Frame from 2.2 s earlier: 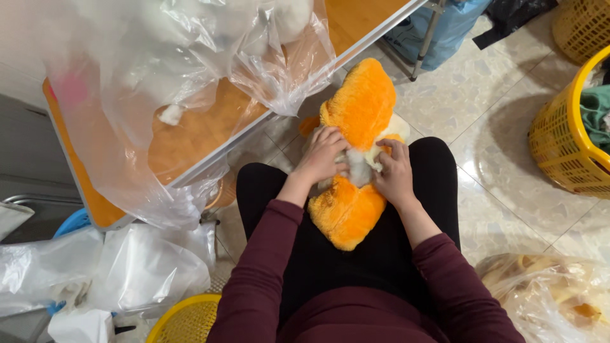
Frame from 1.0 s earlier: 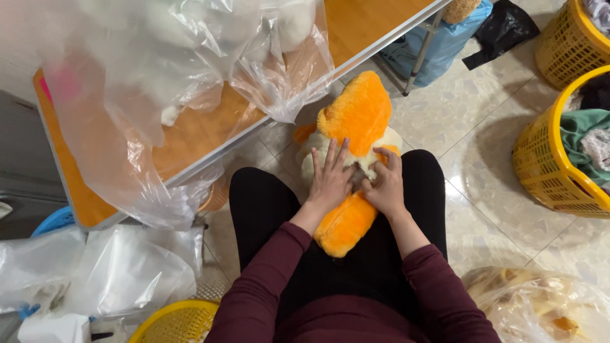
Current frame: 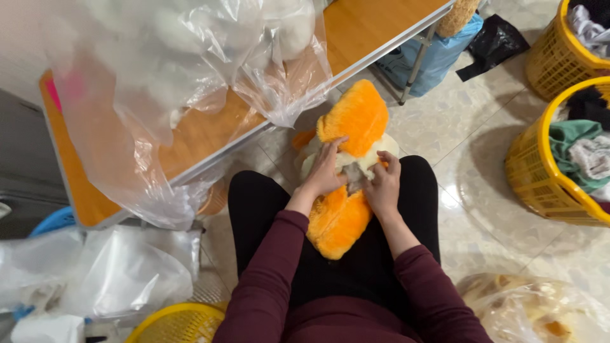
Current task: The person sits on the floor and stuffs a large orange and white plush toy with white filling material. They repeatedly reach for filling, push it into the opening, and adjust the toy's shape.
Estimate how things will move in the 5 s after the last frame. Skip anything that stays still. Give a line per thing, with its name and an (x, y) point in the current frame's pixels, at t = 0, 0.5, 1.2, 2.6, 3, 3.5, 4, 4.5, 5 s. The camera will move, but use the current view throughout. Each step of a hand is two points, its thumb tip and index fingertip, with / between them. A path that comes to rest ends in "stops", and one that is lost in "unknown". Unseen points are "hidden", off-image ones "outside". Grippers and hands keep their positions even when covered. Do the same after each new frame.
left hand: (348, 175)/(345, 141) (336, 154)/(338, 128) (336, 180)/(311, 156) (341, 182)/(320, 142) (340, 183)/(314, 148) (331, 187)/(325, 176) (340, 184)/(329, 171) (365, 150)/(362, 147) (316, 138)/(313, 136)
right hand: (365, 177)/(370, 172) (358, 187)/(363, 179) (359, 185)/(364, 176) (354, 188)/(360, 182) (352, 185)/(360, 180) (359, 183)/(366, 179) (359, 181)/(366, 177) (358, 182)/(364, 176) (354, 184)/(361, 180)

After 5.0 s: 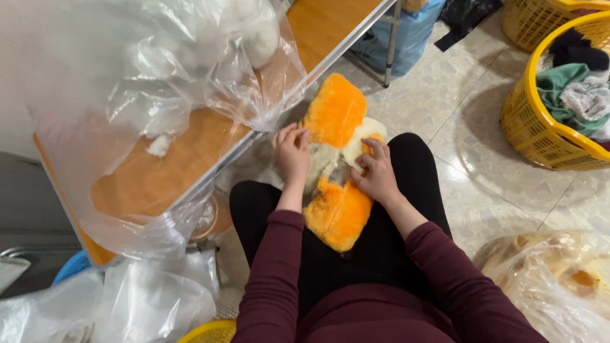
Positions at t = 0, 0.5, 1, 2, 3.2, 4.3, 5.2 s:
left hand: (307, 134)/(304, 133) (346, 193)/(343, 192) (343, 176)/(340, 176) (332, 182)/(333, 179) (337, 180)/(334, 187) (339, 186)/(325, 187) (335, 167)/(329, 177)
right hand: (353, 171)/(359, 166) (356, 171)/(362, 166) (356, 175)/(363, 167) (350, 178)/(360, 165) (356, 161)/(360, 159) (370, 148)/(373, 148) (361, 151)/(365, 151)

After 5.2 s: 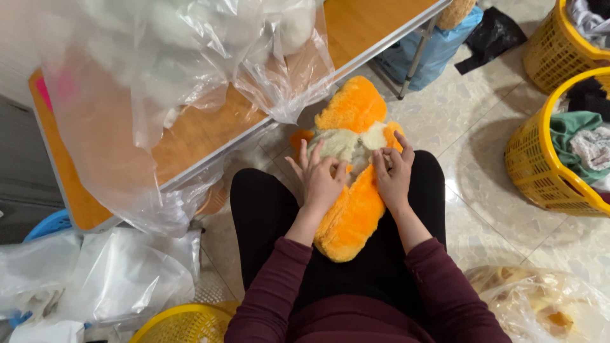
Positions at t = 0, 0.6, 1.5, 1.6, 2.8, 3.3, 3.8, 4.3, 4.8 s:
small white filling tuft: (172, 116) hidden hidden hidden (350, 158) hidden hidden hidden hidden
left hand: (346, 165)/(337, 174) (343, 171)/(337, 176) (292, 138)/(277, 130) (256, 128)/(236, 121) (347, 179)/(345, 179) (369, 207)/(354, 191) (360, 194)/(355, 180) (338, 181)/(323, 161) (328, 181)/(301, 159)
right hand: (375, 154)/(378, 155) (369, 153)/(379, 156) (375, 180)/(382, 180) (374, 184)/(382, 186) (374, 174)/(381, 179) (373, 174)/(379, 179) (374, 175)/(382, 178) stops

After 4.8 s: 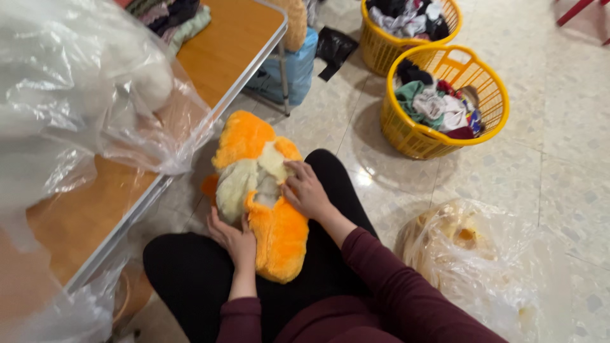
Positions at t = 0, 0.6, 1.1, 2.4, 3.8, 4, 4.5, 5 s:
orange and white plush toy: (261, 192) (259, 194) (263, 199) (260, 200) (236, 204) (238, 203) (244, 200) (244, 204)
left hand: (247, 217)/(212, 208) (246, 217)/(224, 206) (248, 222)/(227, 210) (254, 198)/(251, 199) (235, 210)/(231, 210) (182, 201)/(174, 199) (45, 201)/(15, 207) (90, 233)/(87, 240)
right hand: (282, 190)/(287, 189) (279, 192)/(283, 188) (283, 190)/(287, 186) (282, 191)/(287, 188) (253, 196)/(261, 190) (258, 191)/(265, 188) (256, 188)/(260, 183) (254, 194)/(262, 191)

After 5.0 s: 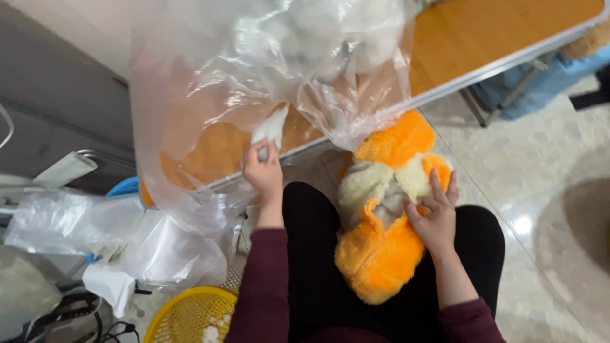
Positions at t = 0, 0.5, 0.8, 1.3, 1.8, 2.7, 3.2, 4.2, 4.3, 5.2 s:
orange and white plush toy: (389, 202) (393, 204) (386, 202) (377, 207) (382, 203) (392, 198) (386, 196) (392, 194) (393, 192) (400, 200)
long white filling tuft: (270, 130) (407, 198) (381, 201) hidden hidden hidden hidden hidden hidden hidden
left hand: (271, 142)/(266, 145) (390, 206)/(390, 192) (369, 212)/(365, 208) (330, 229)/(342, 218) (355, 219)/(354, 217) (371, 183)/(367, 188) (363, 185)/(366, 163) (380, 176)/(375, 149) (390, 182)/(381, 146) (401, 185)/(396, 165)
right hand: (406, 202)/(416, 204) (412, 206)/(414, 201) (404, 201)/(411, 206) (398, 203)/(404, 208) (409, 196)/(413, 205) (408, 194)/(416, 198) (404, 199)/(410, 203) (408, 197)/(410, 201) (411, 192)/(412, 194) (420, 195)/(419, 198)

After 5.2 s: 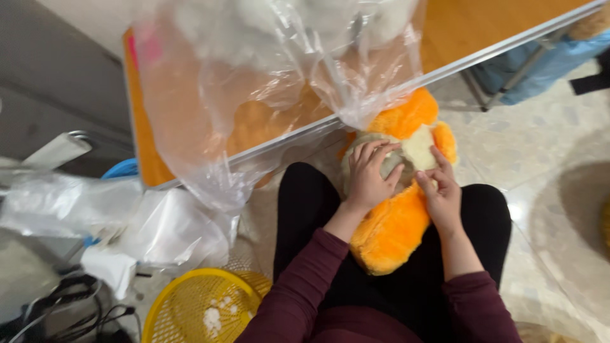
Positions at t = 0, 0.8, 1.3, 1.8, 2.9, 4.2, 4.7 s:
white filling clump: hidden hidden (285, 96) (306, 102) (399, 170) hidden hidden
left hand: (400, 164)/(394, 144) (304, 60)/(280, 41) (297, 123)/(286, 125) (329, 120)/(292, 100) (395, 190)/(396, 183) (397, 181)/(372, 138) (405, 194)/(387, 153)
right hand: (418, 174)/(417, 177) (414, 179)/(415, 183) (411, 178)/(413, 182) (412, 179)/(412, 183) (412, 181)/(411, 185) (415, 180)/(412, 185) (411, 185)/(415, 188)

